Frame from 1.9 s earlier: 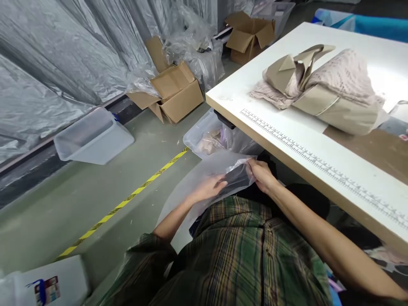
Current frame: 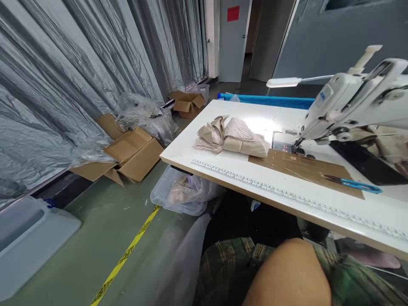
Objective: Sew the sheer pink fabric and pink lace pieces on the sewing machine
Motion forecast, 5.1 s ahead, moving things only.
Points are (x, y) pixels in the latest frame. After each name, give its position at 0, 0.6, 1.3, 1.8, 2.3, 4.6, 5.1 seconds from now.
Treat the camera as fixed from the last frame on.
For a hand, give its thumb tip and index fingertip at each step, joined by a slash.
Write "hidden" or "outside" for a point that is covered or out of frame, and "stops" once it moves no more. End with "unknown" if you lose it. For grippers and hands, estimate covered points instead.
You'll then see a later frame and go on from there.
clear plastic bag: hidden hidden (171, 258) (199, 217) (185, 234) hidden hidden
purple paper slip: hidden hidden hidden (180, 224) (213, 230) hidden hidden
bundle of pink fabric and brown paper: (231, 138) (231, 138) (231, 138) (231, 138) (231, 138) (231, 138) (241, 134)
white tie string: (241, 146) (241, 146) (241, 146) (241, 146) (241, 146) (241, 146) (257, 142)

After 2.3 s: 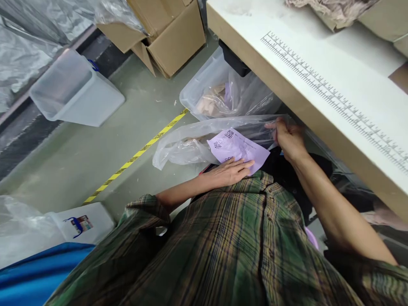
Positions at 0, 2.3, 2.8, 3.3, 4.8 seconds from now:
clear plastic bag: (207, 140) hidden hidden (216, 127) (268, 140)
bundle of pink fabric and brown paper: (357, 13) (357, 13) outside (406, 48) outside
right hand: (278, 112)/(265, 129) (382, 70)/outside unknown

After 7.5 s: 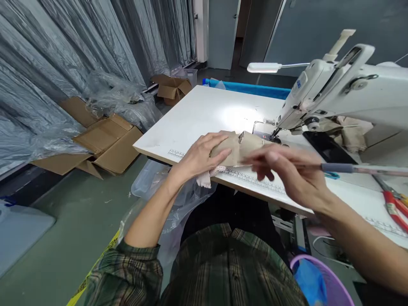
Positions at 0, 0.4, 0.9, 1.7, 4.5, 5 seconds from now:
bundle of pink fabric and brown paper: (233, 151) (232, 149) (234, 149) (239, 147) (261, 243) (241, 248)
long wooden pencil: (325, 167) (280, 143) (285, 153) hidden hidden hidden
white tie string: hidden hidden hidden (262, 147) (260, 226) (237, 243)
left hand: (230, 151)/(231, 137) (224, 153)/(219, 140) (223, 156)/(219, 140) (224, 154)/(210, 129) (249, 234)/(245, 242) (229, 259)/(217, 266)
right hand: (262, 159)/(242, 166) (245, 139)/(238, 146) (245, 144)/(242, 155) unknown

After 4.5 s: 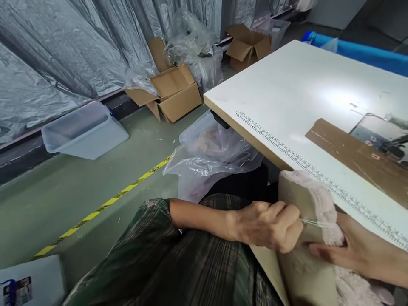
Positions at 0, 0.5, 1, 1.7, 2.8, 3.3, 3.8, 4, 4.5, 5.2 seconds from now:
bundle of pink fabric and brown paper: (312, 238) (284, 228) outside (324, 98) hidden (305, 101) (311, 101) (311, 101) (297, 103) (291, 105)
white tie string: (316, 224) (275, 222) (236, 134) hidden hidden hidden hidden hidden hidden hidden
brown paper pattern piece: hidden hidden hidden hidden hidden (307, 82) (338, 24) (337, 2) (298, 75) (298, 75)
left hand: (295, 223)/(284, 226) (274, 228)/(255, 226) (243, 114)/(240, 126) (279, 131)/(286, 136) unknown

